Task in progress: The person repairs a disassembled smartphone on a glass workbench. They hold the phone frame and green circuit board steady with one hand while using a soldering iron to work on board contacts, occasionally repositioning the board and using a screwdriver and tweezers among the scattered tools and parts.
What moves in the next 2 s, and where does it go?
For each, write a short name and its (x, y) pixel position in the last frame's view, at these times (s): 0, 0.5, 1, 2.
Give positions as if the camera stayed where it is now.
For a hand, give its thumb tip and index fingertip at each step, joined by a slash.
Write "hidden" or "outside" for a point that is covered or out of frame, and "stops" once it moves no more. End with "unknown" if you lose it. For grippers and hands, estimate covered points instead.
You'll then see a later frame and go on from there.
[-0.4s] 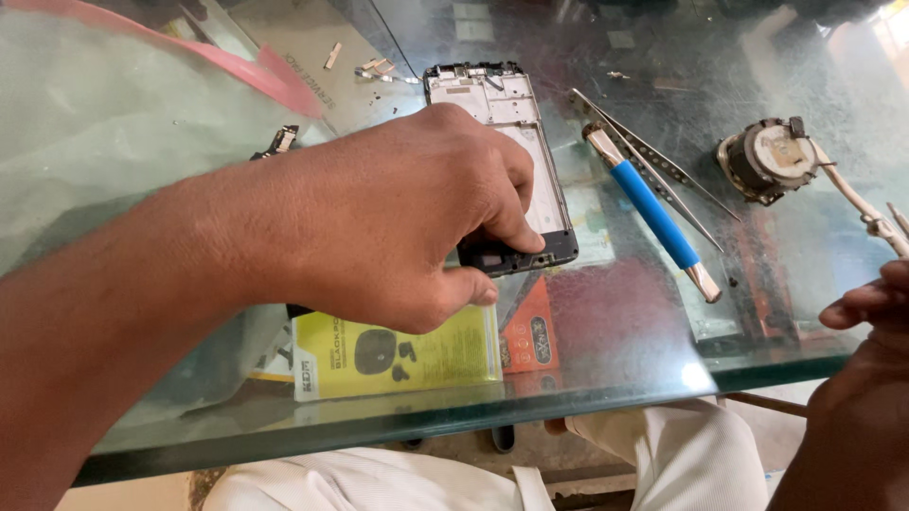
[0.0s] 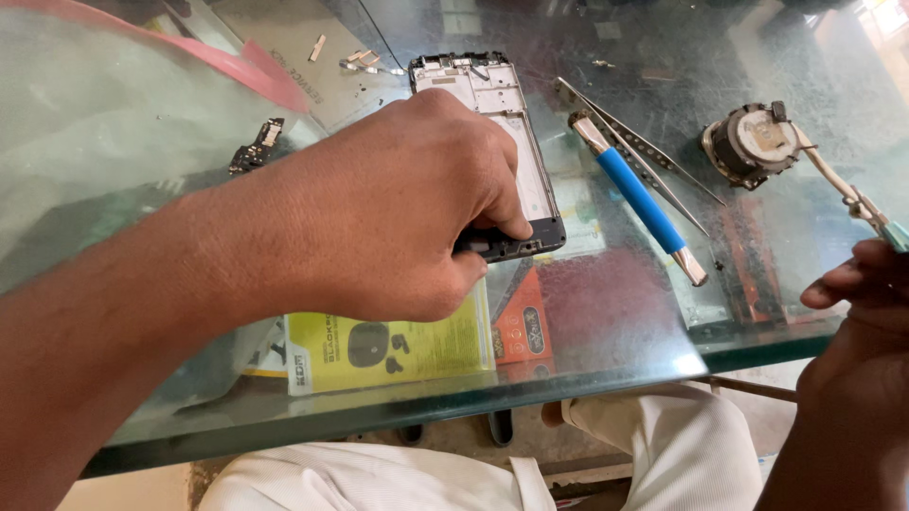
black and teal precision screwdriver: (896, 237) outside (896, 307) (904, 267)
left hand: (456, 258)/(506, 240) (457, 261)/(503, 242) (429, 285)/(472, 263) (411, 275)/(477, 259)
right hand: (877, 289)/(863, 274) outside (865, 276)/(889, 259) (855, 239)/(884, 235)

